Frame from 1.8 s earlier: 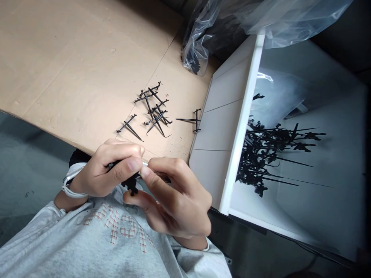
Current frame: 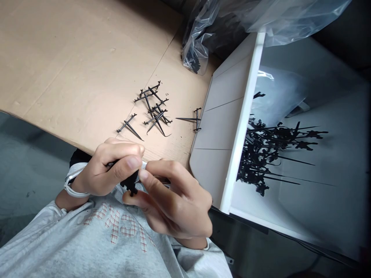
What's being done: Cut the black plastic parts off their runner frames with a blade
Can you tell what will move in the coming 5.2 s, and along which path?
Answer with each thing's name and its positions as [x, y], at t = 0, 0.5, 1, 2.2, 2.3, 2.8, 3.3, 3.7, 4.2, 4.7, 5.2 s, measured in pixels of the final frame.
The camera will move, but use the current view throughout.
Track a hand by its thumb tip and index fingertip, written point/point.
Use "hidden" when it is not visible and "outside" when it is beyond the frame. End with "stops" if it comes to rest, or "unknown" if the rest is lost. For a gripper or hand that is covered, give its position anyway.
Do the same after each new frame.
small craft knife: [145, 166] [147, 164] [147, 164] [150, 167] [150, 167] [151, 167] [155, 173] [162, 167] [163, 172] [163, 196] [166, 212]
handful of black plastic parts: [130, 181] [132, 182] [131, 182] [134, 183] [134, 184] [135, 185] [137, 184] [144, 179] [144, 164] [122, 168] [110, 174]
left hand: [141, 160]/[122, 178] [142, 164]/[121, 179] [143, 161]/[121, 177] [145, 158]/[125, 179] [145, 161]/[124, 180] [146, 161]/[125, 181] [145, 159]/[125, 178] [149, 162]/[136, 178] [143, 145]/[138, 166] [139, 166]/[137, 167] [108, 146]/[122, 162]
right hand: [140, 177]/[130, 183] [133, 194]/[135, 174] [141, 179]/[136, 183] [129, 200]/[141, 178] [131, 198]/[140, 177] [136, 199]/[139, 179] [132, 202]/[150, 180] [142, 177]/[161, 169] [143, 177]/[162, 171] [138, 178]/[141, 184] [138, 185]/[139, 197]

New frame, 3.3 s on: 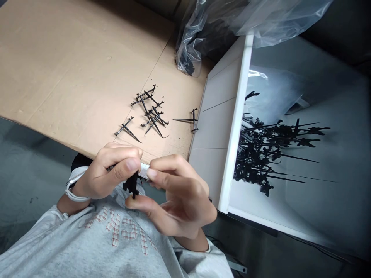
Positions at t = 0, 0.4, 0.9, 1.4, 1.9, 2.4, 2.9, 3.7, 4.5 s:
small craft knife: [147, 171] [154, 166] [156, 171] [156, 194] [159, 210] [147, 171] [153, 161] [174, 168] hidden
handful of black plastic parts: [131, 183] [138, 178] [138, 164] [117, 168] [106, 174] [127, 149] [129, 142] [144, 144] [140, 161]
left hand: [137, 158]/[121, 178] [141, 161]/[132, 178] [136, 146]/[134, 167] [132, 166]/[132, 167] [104, 148]/[117, 163] [125, 133]/[136, 130] [125, 126]/[135, 121] [141, 136]/[150, 143] [133, 143]/[129, 167]
right hand: [127, 201]/[141, 178] [135, 175]/[153, 168] [136, 176]/[155, 170] [133, 178]/[135, 183] [133, 185]/[133, 195] [133, 161]/[129, 156] [135, 156]/[133, 150] [149, 155]/[153, 154] unknown

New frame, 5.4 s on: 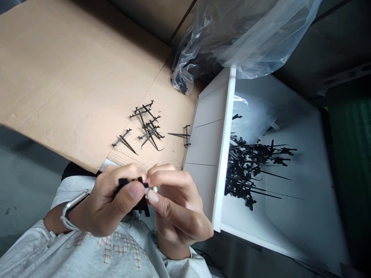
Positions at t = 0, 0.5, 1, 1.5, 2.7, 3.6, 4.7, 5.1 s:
small craft knife: [152, 191] [152, 190] [153, 190] [155, 194] [159, 196] [158, 196] [160, 198] [171, 200]
handful of black plastic parts: [138, 198] [139, 198] [141, 199] [143, 201] [147, 205] [146, 204] [149, 206] [153, 201]
left hand: [139, 179]/[134, 205] [136, 178]/[133, 203] [140, 184]/[132, 203] [144, 186]/[134, 205] [152, 192]/[139, 210] [150, 190]/[139, 210] [155, 197]/[142, 211] [158, 192]/[149, 208]
right hand: [149, 195]/[150, 197] [152, 194]/[142, 205] [157, 196]/[145, 202] [158, 201]/[151, 207] [163, 201]/[152, 209] [163, 201]/[151, 210] [164, 203]/[156, 208] [165, 216]/[172, 191]

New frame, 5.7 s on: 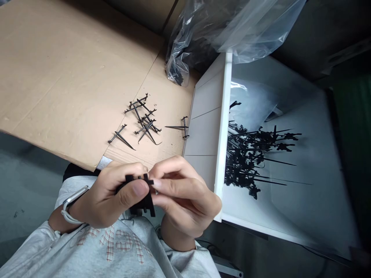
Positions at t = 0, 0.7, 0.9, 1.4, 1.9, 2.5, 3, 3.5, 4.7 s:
small craft knife: [155, 190] [152, 185] [153, 185] [153, 185] [153, 176] [152, 173] [167, 175] [175, 176] [171, 171]
handful of black plastic parts: [143, 197] [141, 195] [143, 197] [143, 196] [145, 189] [145, 185] [155, 188] hidden [154, 181]
left hand: [146, 179]/[132, 198] [143, 179]/[132, 202] [145, 182]/[134, 203] [146, 179]/[133, 204] [143, 170]/[137, 197] [138, 167]/[141, 192] [153, 167]/[142, 197] unknown
right hand: [147, 200]/[151, 185] [142, 222]/[148, 179] [144, 226]/[149, 179] [147, 217]/[149, 181] [151, 207]/[153, 175] [149, 203]/[153, 170] [159, 215]/[168, 174] [182, 207]/[173, 172] [163, 209]/[170, 162]

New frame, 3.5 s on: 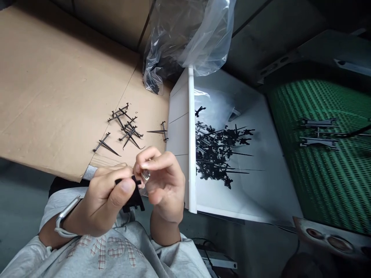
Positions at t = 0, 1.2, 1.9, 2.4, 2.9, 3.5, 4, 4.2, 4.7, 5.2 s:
small craft knife: [145, 175] [143, 171] [135, 165] [135, 154] [138, 174] [145, 164] [155, 163] [151, 159] [144, 161] [148, 164]
handful of black plastic parts: hidden [132, 182] [120, 163] [116, 157] [112, 150] [119, 152] [126, 151] [126, 151] [121, 155] [123, 152]
right hand: [149, 200]/[144, 172] [136, 204]/[143, 164] [123, 173]/[131, 163] [121, 164]/[127, 139] [131, 155]/[128, 145] [125, 155]/[124, 155] [131, 155]/[134, 154] [133, 152]/[135, 152] [123, 158]/[126, 158] [131, 156]/[135, 158]

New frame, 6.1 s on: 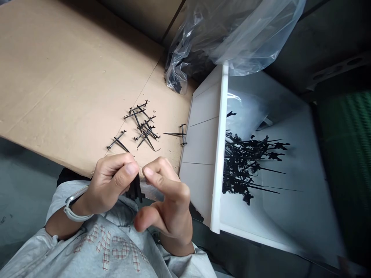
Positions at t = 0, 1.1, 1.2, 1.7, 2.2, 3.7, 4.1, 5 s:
small craft knife: [147, 179] [147, 186] [147, 186] [147, 187] [147, 187] stops
handful of black plastic parts: [135, 187] [138, 196] [138, 196] [139, 196] [139, 198] [138, 197] [139, 200] [139, 196]
left hand: [135, 161]/[128, 188] [138, 166]/[128, 195] [139, 166]/[128, 194] [142, 168]/[128, 194] [141, 169]/[125, 194] [136, 168]/[127, 194] [142, 171]/[126, 194] [141, 170]/[130, 195]
right hand: [130, 222]/[145, 168] [128, 218]/[141, 180] [131, 222]/[144, 179] [138, 223]/[142, 180] [138, 201]/[141, 183] [145, 186]/[144, 186] [137, 225]/[143, 185] [144, 187]/[143, 190]

